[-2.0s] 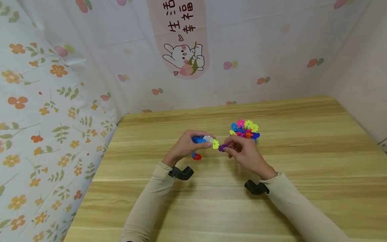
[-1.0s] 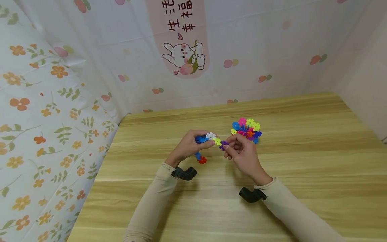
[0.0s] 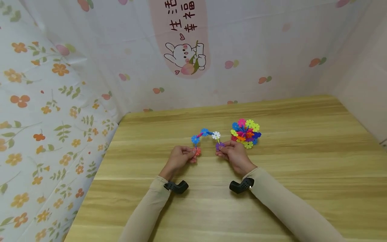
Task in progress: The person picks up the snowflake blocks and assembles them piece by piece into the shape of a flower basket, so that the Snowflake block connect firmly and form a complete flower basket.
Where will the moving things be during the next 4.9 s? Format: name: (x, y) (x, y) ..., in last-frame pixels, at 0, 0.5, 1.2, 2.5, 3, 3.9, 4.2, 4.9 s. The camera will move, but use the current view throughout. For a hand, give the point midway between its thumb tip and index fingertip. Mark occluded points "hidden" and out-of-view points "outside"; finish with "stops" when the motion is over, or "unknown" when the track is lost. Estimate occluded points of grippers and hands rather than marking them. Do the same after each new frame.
arched snowflake block handle: (207, 135) (208, 136) (207, 136) (207, 136) (207, 136) (216, 145) (217, 149) (216, 150)
multicolored snowflake block basket body: (246, 133) (246, 133) (246, 133) (221, 169) (217, 167) stops
left hand: (197, 153) (196, 151) (227, 133) (214, 168) (190, 152) (199, 161) (200, 167) (198, 167)
right hand: (223, 147) (224, 147) (266, 127) (239, 164) (236, 146) (240, 156) (241, 158) (239, 160)

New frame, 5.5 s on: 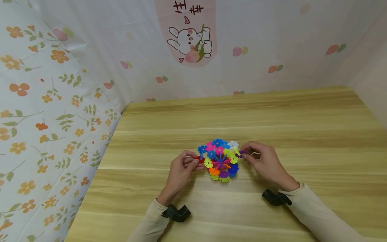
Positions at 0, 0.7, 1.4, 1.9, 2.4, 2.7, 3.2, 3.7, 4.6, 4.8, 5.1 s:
arched snowflake block handle: (219, 145) (219, 145) (220, 144) (220, 146) (222, 148) (222, 144) (222, 142) (224, 142) (224, 142) (224, 142) (226, 137)
multicolored snowflake block basket body: (221, 163) (221, 163) (221, 163) (221, 163) (221, 163) (221, 163) (221, 163) (221, 163) (224, 158) (224, 158) (224, 155)
left hand: (200, 160) (199, 162) (202, 162) (205, 159) (208, 159) (208, 157) (206, 157) (208, 158) (211, 159) (213, 158) (215, 152)

